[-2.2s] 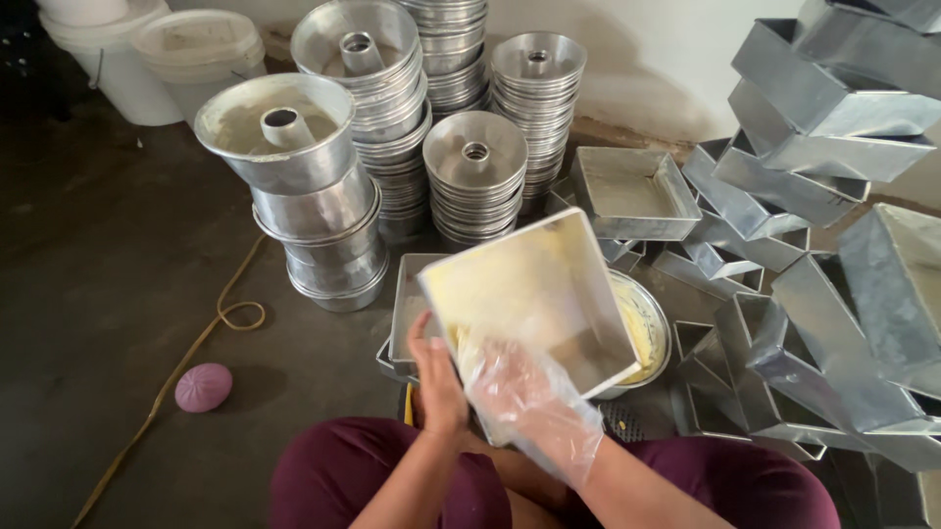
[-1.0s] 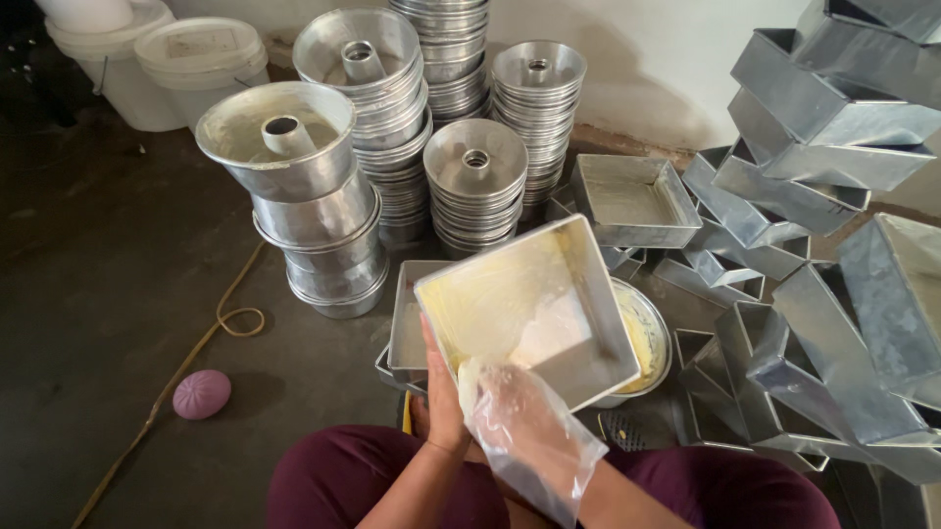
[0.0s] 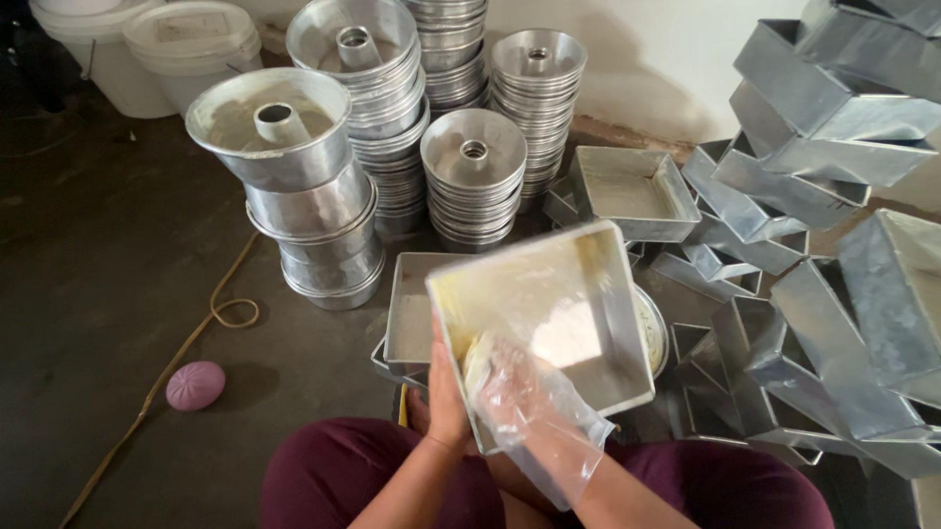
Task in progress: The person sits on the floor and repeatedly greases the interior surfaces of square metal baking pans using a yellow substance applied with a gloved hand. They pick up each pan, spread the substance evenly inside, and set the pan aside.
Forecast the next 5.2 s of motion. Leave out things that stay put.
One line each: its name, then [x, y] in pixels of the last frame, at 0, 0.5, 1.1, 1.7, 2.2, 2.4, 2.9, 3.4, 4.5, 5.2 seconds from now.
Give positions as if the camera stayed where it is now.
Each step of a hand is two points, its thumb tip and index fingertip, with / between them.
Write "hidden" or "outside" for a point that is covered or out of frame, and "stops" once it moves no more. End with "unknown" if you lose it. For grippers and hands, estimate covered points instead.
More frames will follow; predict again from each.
square metal baking pan: [540, 332] [566, 357] [561, 349] [558, 332] [513, 319] [518, 322] [545, 329] [516, 313] [537, 309] [532, 308]
left hand: [445, 342]/[439, 307] [465, 347]/[464, 310] [456, 332]/[476, 310] [468, 347]/[473, 314] [462, 343]/[419, 294] [469, 341]/[426, 291] [488, 352]/[454, 299] [467, 344]/[424, 296] [483, 339]/[447, 294] [478, 343]/[438, 294]
right hand: [486, 357]/[495, 327] [494, 355]/[502, 330] [490, 373]/[494, 353] [481, 371]/[482, 354] [538, 381]/[533, 375] [549, 371]/[550, 365] [491, 416]/[488, 410] [550, 367]/[549, 359] [503, 399]/[500, 389] [494, 415]/[490, 396]

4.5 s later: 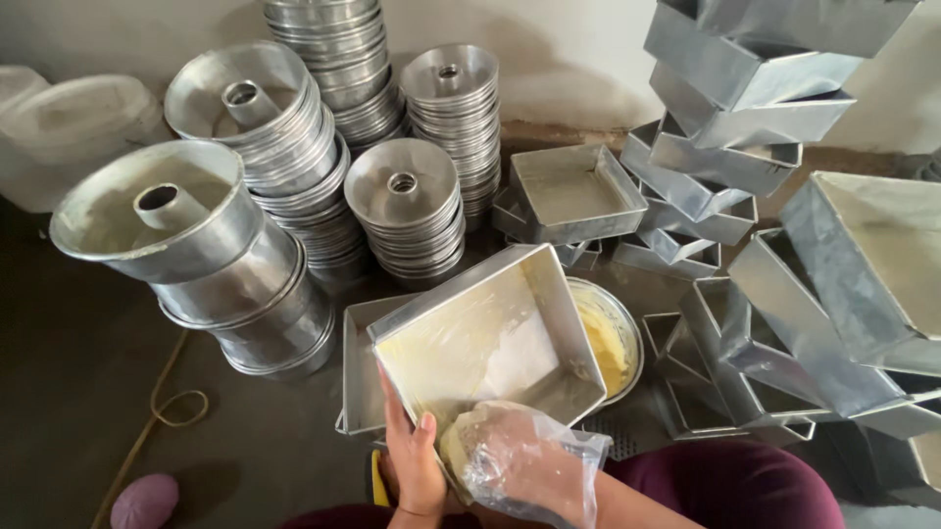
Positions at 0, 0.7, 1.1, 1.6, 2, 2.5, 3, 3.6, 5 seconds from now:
square metal baking pan: [484, 360] [476, 363] [461, 368] [490, 382] [505, 390] [476, 378] [476, 375] [496, 388] [487, 374]
left hand: [427, 413]/[384, 362] [419, 423]/[371, 368] [410, 413]/[357, 362] [424, 425]/[383, 369] [446, 426]/[402, 365] [419, 427]/[367, 374] [422, 424]/[370, 375] [435, 419]/[396, 367] [431, 422]/[382, 376]
right hand: [470, 463]/[466, 450] [466, 481]/[458, 460] [518, 388]/[514, 362] [501, 461]/[518, 464] [509, 453]/[507, 446] [532, 422]/[515, 398] [518, 455]/[502, 441] [522, 358]/[507, 341] [488, 472]/[470, 459]

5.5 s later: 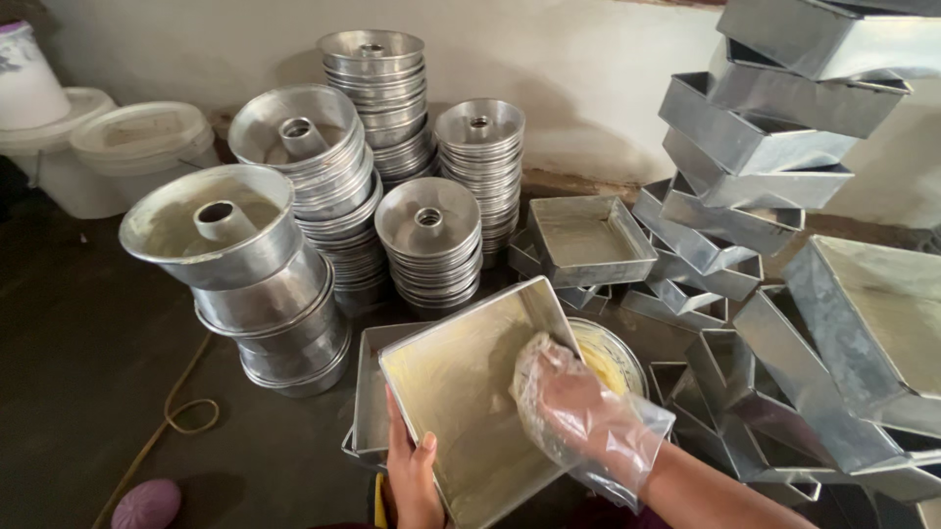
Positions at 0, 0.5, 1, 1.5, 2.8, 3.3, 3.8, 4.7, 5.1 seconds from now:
square metal baking pan: [491, 403] [503, 416] [502, 407] [498, 398] [527, 410] [528, 414] [522, 409] [519, 406] [510, 396]
left hand: [431, 431]/[392, 384] [454, 437]/[411, 390] [447, 430]/[402, 387] [428, 437]/[400, 395] [454, 437]/[419, 386] [459, 436]/[424, 385] [454, 435]/[422, 384] [448, 437]/[429, 380] [439, 430]/[409, 381]
right hand: [533, 400]/[519, 382] [548, 407]/[535, 387] [531, 460]/[515, 444] [499, 484]/[481, 473] [534, 488]/[517, 475] [517, 485]/[501, 472] [515, 460]/[501, 445] [526, 403]/[514, 383] [526, 456]/[509, 441]

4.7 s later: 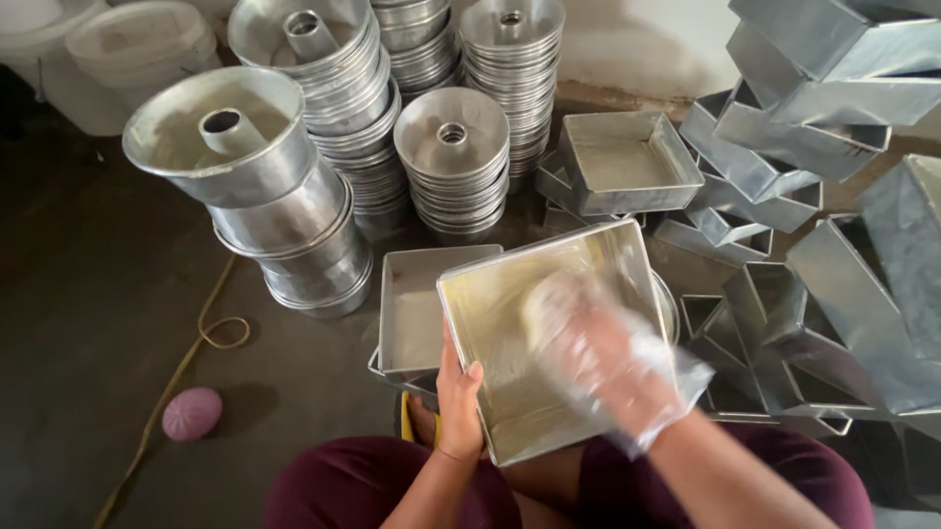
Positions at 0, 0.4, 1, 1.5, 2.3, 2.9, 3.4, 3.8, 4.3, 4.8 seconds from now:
square metal baking pan: [550, 336] [541, 325] [539, 325] [554, 336] [573, 342] [582, 345] [576, 349] [562, 336] [566, 341] [580, 341]
left hand: [476, 365]/[454, 307] [466, 357]/[434, 307] [473, 358]/[436, 308] [497, 370]/[444, 312] [522, 388]/[464, 319] [529, 394]/[475, 320] [526, 382]/[471, 317] [507, 379]/[458, 316] [517, 380]/[461, 319] [513, 373]/[468, 315]
right hand: [556, 332]/[543, 312] [552, 384]/[536, 368] [571, 284]/[559, 262] [613, 287]/[605, 265] [641, 288]/[618, 282] [664, 276]/[647, 276] [593, 298]/[577, 293] [553, 328]/[555, 316] [574, 325]/[571, 307] [563, 316]/[552, 300]

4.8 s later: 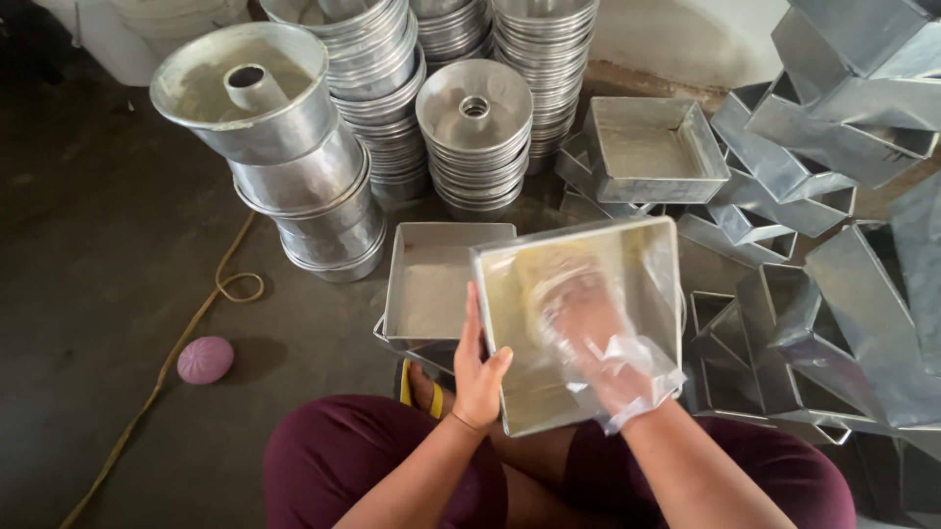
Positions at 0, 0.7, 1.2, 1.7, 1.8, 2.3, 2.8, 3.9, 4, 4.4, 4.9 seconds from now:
square metal baking pan: [579, 323] [543, 309] [534, 295] [511, 268] [510, 268] [526, 285] [547, 308] [525, 298] [528, 304] [533, 307] [535, 306]
left hand: [510, 347]/[472, 288] [498, 342]/[448, 284] [484, 335]/[434, 281] [461, 323]/[415, 273] [458, 326]/[411, 274] [479, 331]/[429, 275] [486, 335]/[449, 268] [475, 329]/[429, 272] [479, 335]/[433, 273] stops
right hand: [566, 298]/[558, 282] [566, 339]/[560, 331] [533, 378]/[527, 370] [583, 284]/[582, 276] [584, 282]/[583, 274] [519, 394]/[509, 380] [599, 290]/[601, 285] [569, 346]/[567, 338] [563, 356]/[557, 336] [561, 371]/[557, 357] [568, 374]/[572, 366]

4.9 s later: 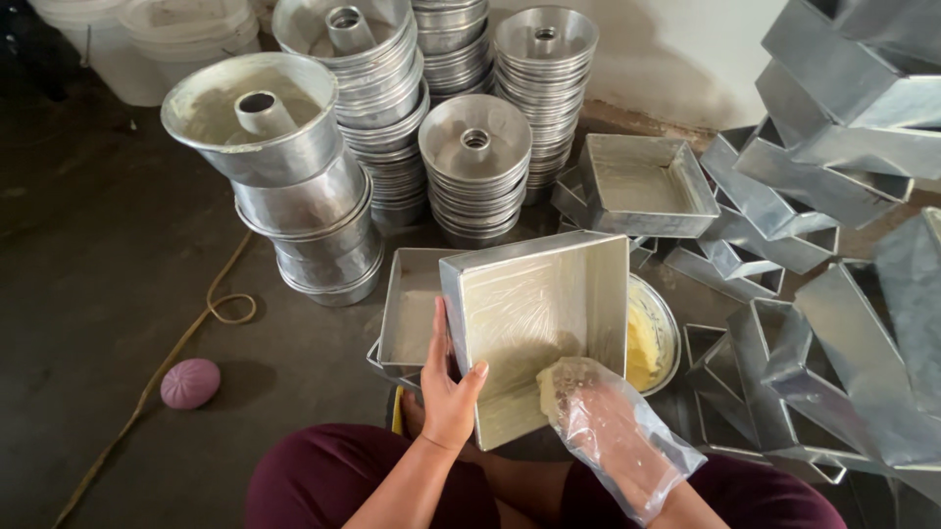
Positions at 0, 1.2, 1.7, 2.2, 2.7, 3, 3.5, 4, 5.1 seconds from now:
square metal baking pan: [535, 335] [545, 342] [554, 343] [543, 334] [545, 339] [552, 351] [541, 342] [563, 364] [580, 363]
left hand: [486, 362]/[440, 302] [481, 361]/[445, 301] [483, 360]/[451, 299] [476, 363]/[440, 307] [471, 357]/[443, 294] [478, 370]/[446, 301] [472, 363]/[440, 306] [500, 397]/[456, 320] [525, 422]/[482, 339]
right hand: [565, 405]/[568, 397] [601, 310]/[602, 309] [596, 325]/[602, 323] [508, 422]/[508, 415] [592, 333]/[594, 326] [586, 326]/[589, 318] [498, 440]/[497, 424] [664, 307]/[645, 298] [711, 310]/[679, 293]

